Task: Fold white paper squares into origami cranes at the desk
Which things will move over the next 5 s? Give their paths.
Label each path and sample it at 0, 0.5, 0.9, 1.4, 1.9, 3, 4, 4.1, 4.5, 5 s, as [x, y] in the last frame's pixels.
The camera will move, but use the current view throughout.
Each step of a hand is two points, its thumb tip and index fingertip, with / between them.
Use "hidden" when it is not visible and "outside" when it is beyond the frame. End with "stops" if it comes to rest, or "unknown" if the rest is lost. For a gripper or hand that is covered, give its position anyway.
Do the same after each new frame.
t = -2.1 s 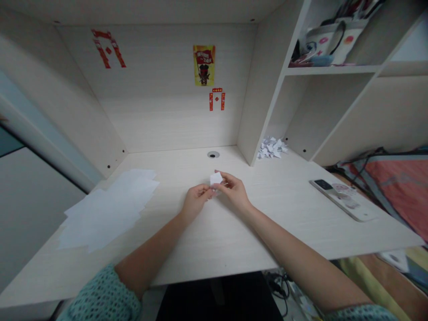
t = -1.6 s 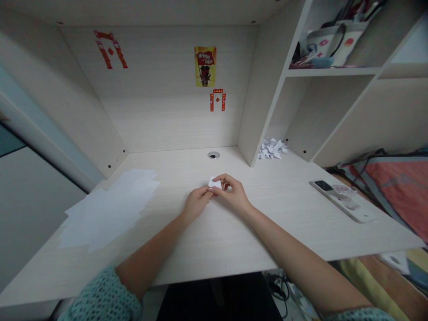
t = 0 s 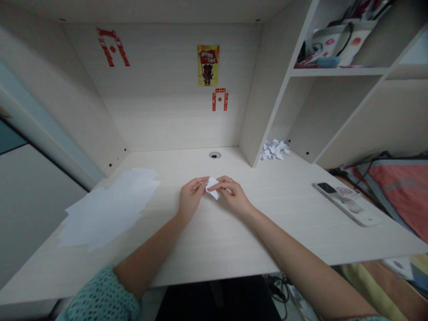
left hand: [208, 183]/[208, 179] [204, 181]/[206, 177] [208, 182]/[208, 174] [212, 185]/[204, 171] [213, 188]/[209, 176] [208, 188]/[206, 175] [207, 188]/[209, 176] [206, 187]/[209, 176] [205, 185]/[207, 175] [210, 187]/[209, 171]
right hand: [217, 188]/[210, 190] [213, 191]/[210, 186] [213, 189]/[212, 184] [214, 187]/[213, 187] [220, 183]/[219, 181] [218, 192]/[213, 176] [218, 190]/[210, 185] [218, 191]/[209, 185] [219, 191]/[210, 182] [214, 190]/[209, 191]

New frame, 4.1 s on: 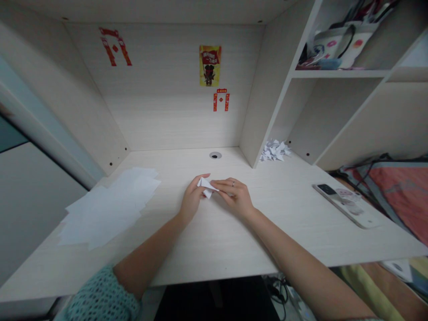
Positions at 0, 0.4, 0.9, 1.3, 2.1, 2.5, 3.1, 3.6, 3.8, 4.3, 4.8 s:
partly folded white origami paper: [207, 186] [206, 186] [211, 184] [211, 180] [211, 183] [213, 182] [215, 183] stops
left hand: [207, 187]/[210, 176] [206, 185]/[207, 174] [211, 187]/[210, 171] [210, 186]/[211, 173] [213, 189]/[210, 174] [211, 188]/[209, 175] [212, 190]/[213, 178] [214, 192]/[216, 179] [213, 191]/[217, 180] [214, 192]/[219, 179] [218, 193]/[219, 175]
right hand: [219, 191]/[210, 184] [220, 191]/[211, 182] [215, 190]/[210, 191] [218, 186]/[213, 177] [220, 186]/[215, 178] [219, 187]/[216, 176] [219, 188]/[215, 177] [221, 185]/[216, 180] [221, 185]/[218, 181] stops

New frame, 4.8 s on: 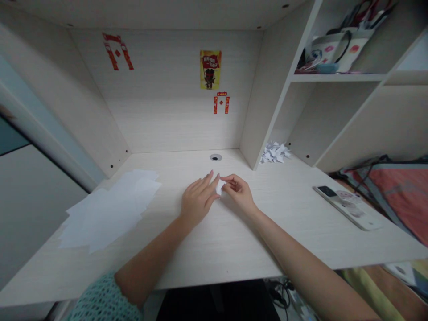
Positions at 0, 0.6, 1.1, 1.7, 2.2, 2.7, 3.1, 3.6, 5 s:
left hand: [219, 196]/[220, 178] [215, 191]/[214, 180] [215, 189]/[213, 182] [214, 188]/[213, 186] [212, 188]/[213, 187] [212, 188]/[213, 188] [214, 189]/[213, 189] [214, 191]/[213, 189] [215, 190]/[215, 184]

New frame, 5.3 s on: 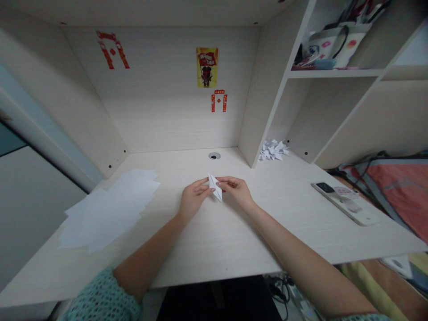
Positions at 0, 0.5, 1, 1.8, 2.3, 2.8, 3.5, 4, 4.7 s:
left hand: [215, 190]/[211, 179] [212, 188]/[213, 182] [213, 190]/[215, 186] [216, 192]/[218, 190] [214, 190]/[216, 188] [213, 187]/[214, 190] [216, 190]/[215, 194] [216, 191]/[217, 191] [214, 188]/[215, 188]
right hand: [218, 185]/[215, 180] [219, 187]/[218, 185] [216, 189]/[214, 186] [216, 188]/[216, 189] [216, 188]/[217, 178] [218, 186]/[217, 182] [218, 186]/[216, 181] [216, 186]/[214, 183] [216, 187]/[215, 191]

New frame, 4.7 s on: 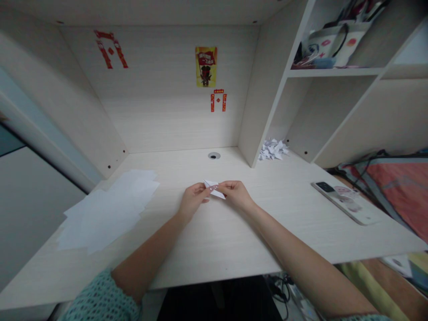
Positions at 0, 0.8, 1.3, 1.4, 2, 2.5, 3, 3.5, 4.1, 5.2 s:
partly folded white origami paper: [215, 190] [211, 191] [210, 192] [210, 192] [209, 191] [208, 191] [211, 186] [209, 183] [210, 179] [211, 183]
left hand: [214, 188]/[214, 188] [212, 187]/[211, 192] [211, 186]/[213, 191] [211, 186]/[213, 189] [206, 182]/[209, 182] [201, 178]/[207, 183] [197, 177]/[204, 181] [206, 183]/[208, 187] [207, 183]/[207, 182] [208, 183]/[211, 187]
right hand: [216, 187]/[215, 191] [211, 192]/[213, 198] [211, 195]/[212, 199] [212, 194]/[212, 199] [212, 194]/[213, 199] [211, 195]/[211, 199] [213, 190]/[215, 196] [212, 195]/[211, 191] [215, 187]/[213, 182] [220, 185]/[216, 175]

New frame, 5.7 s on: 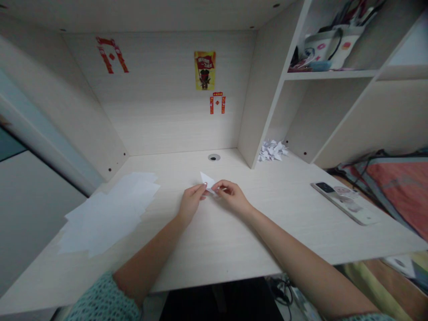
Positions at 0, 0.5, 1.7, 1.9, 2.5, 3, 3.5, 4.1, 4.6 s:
left hand: [208, 185]/[211, 189] [208, 186]/[211, 190] [207, 185]/[210, 186] [210, 186]/[211, 176] stops
right hand: [215, 190]/[213, 190] [214, 193]/[211, 192] [215, 194]/[213, 195] [213, 194]/[213, 195] [219, 189]/[218, 189] [222, 186]/[217, 181] [224, 186]/[221, 184] [225, 183]/[223, 181] [215, 193]/[212, 182]

